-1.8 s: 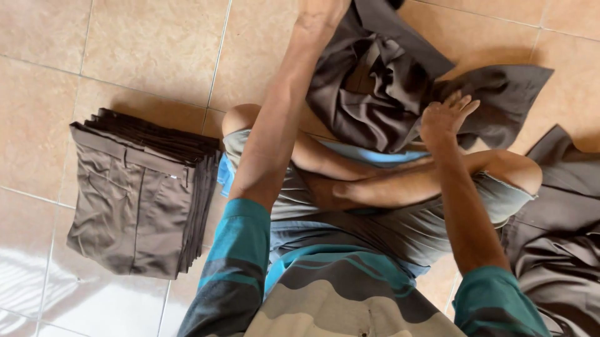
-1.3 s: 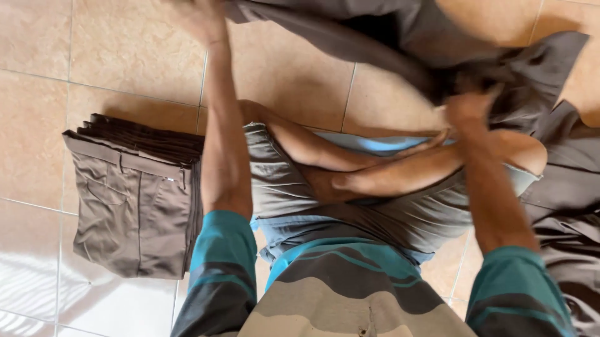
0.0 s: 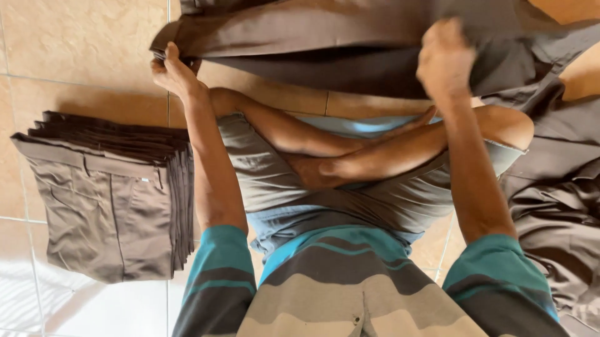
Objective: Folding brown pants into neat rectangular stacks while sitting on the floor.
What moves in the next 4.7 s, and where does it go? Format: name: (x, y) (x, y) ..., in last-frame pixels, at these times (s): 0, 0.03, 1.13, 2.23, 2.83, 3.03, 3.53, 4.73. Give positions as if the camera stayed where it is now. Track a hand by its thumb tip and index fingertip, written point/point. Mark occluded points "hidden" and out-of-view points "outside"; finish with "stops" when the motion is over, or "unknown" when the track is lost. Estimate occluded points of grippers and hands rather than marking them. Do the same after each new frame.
brown pants: (366, 42) (366, 45) (351, 66) (360, 50) (359, 26) (362, 24) (310, 48) (283, 50)
left hand: (170, 47)/(171, 47) (169, 46)/(172, 46) (164, 49)/(164, 48) (161, 53)/(162, 53) (385, 69)/(399, 32) (387, 39)/(400, 21) outside outside
right hand: (434, 43)/(434, 39) (420, 66)/(424, 62) (376, 95)/(372, 91) (419, 73)/(413, 67) (405, 55)/(407, 48) (408, 39)/(407, 33) (406, 65)/(414, 62) (396, 91)/(403, 85)

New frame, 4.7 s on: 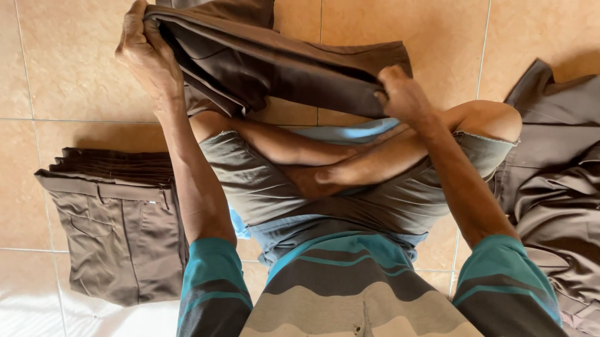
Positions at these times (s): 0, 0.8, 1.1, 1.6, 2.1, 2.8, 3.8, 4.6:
brown pants: (258, 61) (258, 59) (270, 32) (287, 42) (273, 44) (269, 44) (267, 49) (281, 56)
left hand: (144, 17)/outside (139, 22)/(143, 4) outside (191, 97)/(189, 87) (247, 88)/(242, 70) (251, 92)/(238, 67) (257, 97)/(260, 92) (266, 96)/(263, 80)
right hand: (374, 92)/(380, 86) (378, 75)/(379, 76) outside (395, 85)/(390, 81) (392, 75)/(398, 76) (394, 53)/(401, 54) (395, 75)/(400, 77) (411, 69)/(419, 65)

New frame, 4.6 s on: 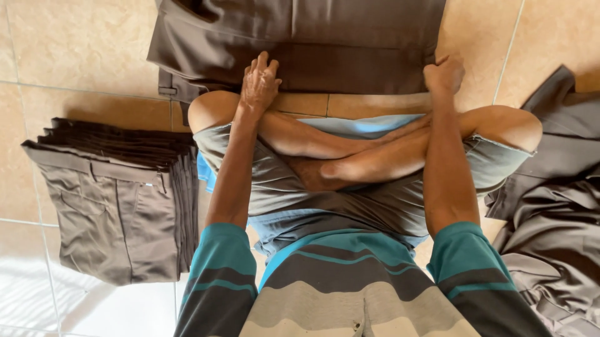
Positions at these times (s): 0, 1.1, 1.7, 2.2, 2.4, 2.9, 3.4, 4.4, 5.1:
brown pants: (295, 42) (294, 43) (268, 38) (306, 39) (315, 36) (311, 37) (273, 36) (292, 43) (281, 38)
left hand: (276, 84)/(274, 67) (270, 81)/(268, 69) (271, 73)/(269, 63) (279, 72)/(273, 65) (276, 86)/(273, 75) (273, 82)/(268, 67) (275, 76)/(268, 68) (278, 75)/(255, 35) (305, 64)/(290, 57)
right hand: (429, 67)/(439, 63) (431, 56)/(433, 64) (371, 34)/(384, 36) (465, 55)/(480, 43) (455, 52)/(474, 51) (435, 56)/(440, 50) (359, 57)/(360, 39) (435, 61)/(444, 67) (427, 51)/(436, 56)

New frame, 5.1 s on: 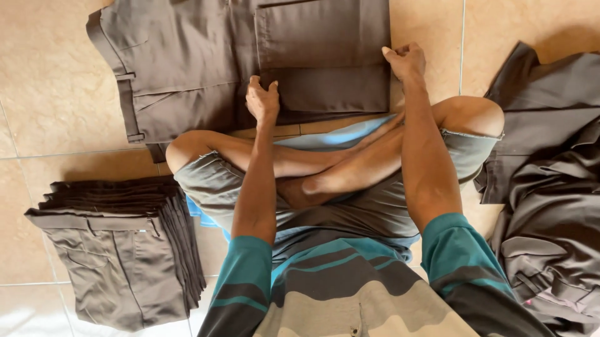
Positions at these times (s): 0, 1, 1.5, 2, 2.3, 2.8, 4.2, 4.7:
brown pants: (248, 64) (250, 67) (251, 64) (264, 63) (283, 65) (216, 78) (244, 56) (243, 55)
left hand: (275, 83)/(260, 79) (268, 83)/(264, 82) (263, 85)/(259, 83) (275, 93)/(269, 86) (312, 101)/(309, 97) (302, 108)/(308, 110) (186, 93)/(183, 87) (196, 86)/(184, 95)
right hand: (387, 51)/(397, 55) (385, 48)/(399, 52) (382, 54)/(395, 54) (417, 31)/(425, 34) (441, 2)/(449, 5) (204, 4)/(203, 8) (302, 70)/(314, 73) (295, 74)/(300, 49)

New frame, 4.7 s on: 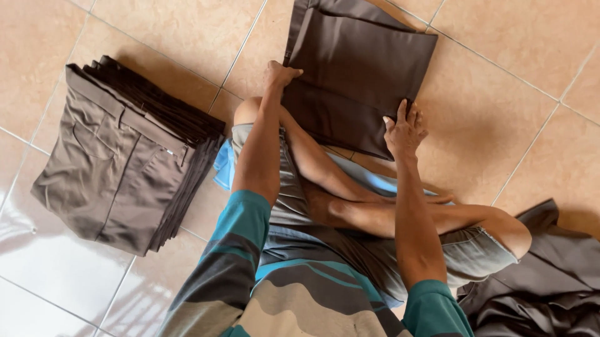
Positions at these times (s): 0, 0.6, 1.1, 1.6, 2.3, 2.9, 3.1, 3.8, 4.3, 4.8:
brown pants: (356, 75) (411, 63) (399, 83) (396, 99) (403, 106) (402, 103) (405, 101) (397, 90) (432, 92) (416, 95)
left hand: (299, 71)/(282, 70) (418, 55)/(431, 34) (401, 145)/(404, 138) (342, 110)/(330, 103) (346, 108)/(344, 110) (350, 112)/(334, 104) (350, 109)/(335, 105) (346, 117)/(333, 107) (352, 74)/(339, 64) (347, 93)/(340, 89)
right hand: (388, 117)/(404, 101) (437, 74)/(419, 70) (442, 133)/(430, 132) (412, 141)/(410, 147) (397, 137)/(385, 146) (394, 138)/(373, 148) (405, 138)/(371, 148) (393, 132)/(397, 142) (462, 139)/(463, 149) (476, 128)/(494, 135)

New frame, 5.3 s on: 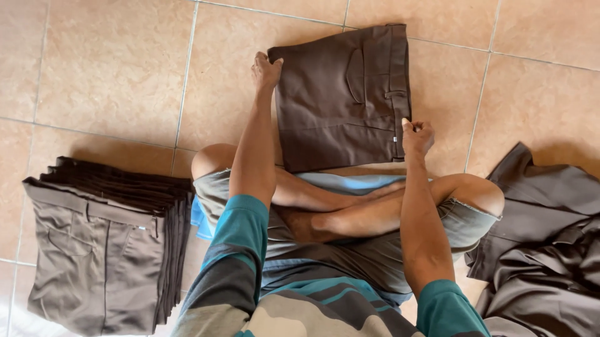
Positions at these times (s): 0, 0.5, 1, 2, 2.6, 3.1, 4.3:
brown pants: (342, 98) (339, 101) (338, 104) (332, 112) (337, 110) stops
left hand: (279, 62)/(267, 60) (303, 109)/(276, 89) (313, 138)/(295, 113) (275, 128)/(269, 125) (309, 128)/(288, 101) (298, 110)/(274, 89) (289, 111)/(274, 107)
right hand: (406, 121)/(412, 127) (408, 122)/(411, 129) (401, 132)/(409, 134) (386, 135)/(395, 132) (360, 133)/(381, 111) (391, 118)/(413, 112) (384, 120)/(394, 133)

